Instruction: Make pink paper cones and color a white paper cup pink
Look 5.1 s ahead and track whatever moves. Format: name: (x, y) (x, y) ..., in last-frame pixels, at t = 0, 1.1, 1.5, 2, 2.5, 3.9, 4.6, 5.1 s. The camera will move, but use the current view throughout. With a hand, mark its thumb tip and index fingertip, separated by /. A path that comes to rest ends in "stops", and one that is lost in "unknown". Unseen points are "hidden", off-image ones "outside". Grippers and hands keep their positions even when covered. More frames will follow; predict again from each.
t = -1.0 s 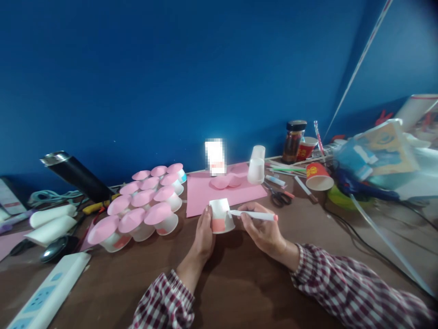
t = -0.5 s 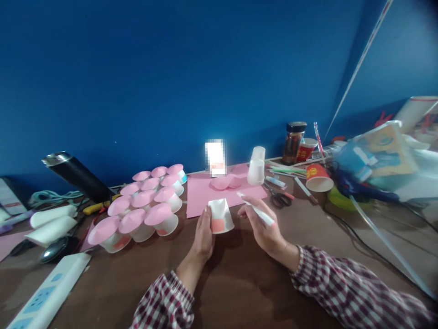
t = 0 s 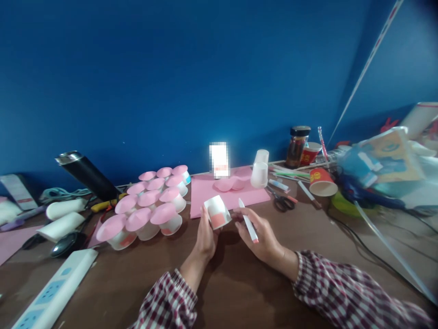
white paper cup with pink patch: (218, 212) (218, 207) (220, 204) stops
left hand: (207, 205)/(219, 206) (212, 207)/(220, 205) (214, 207)/(220, 203) (213, 207)/(223, 203) (221, 211)/(225, 200) (226, 215)/(223, 201) (217, 209)/(224, 202) (216, 208)/(228, 205)

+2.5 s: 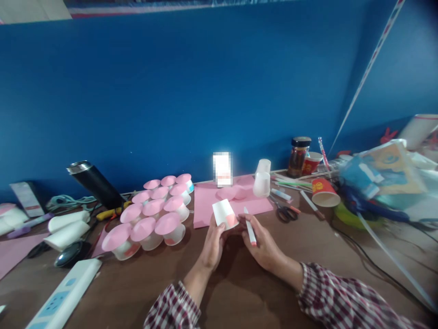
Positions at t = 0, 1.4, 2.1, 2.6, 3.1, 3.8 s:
white marker with pink end: (250, 228) (249, 229) (249, 229) (249, 228) (261, 226) (260, 229)
left hand: (225, 222)/(229, 211) (230, 226)/(227, 212) (221, 220)/(228, 212) (220, 219)/(232, 215) (227, 222)/(228, 212) (234, 225)/(232, 217)
right hand: (244, 233)/(239, 217) (244, 233)/(238, 218) (245, 234)/(238, 217) (245, 233)/(238, 218) (253, 225)/(246, 211) (248, 225)/(244, 219)

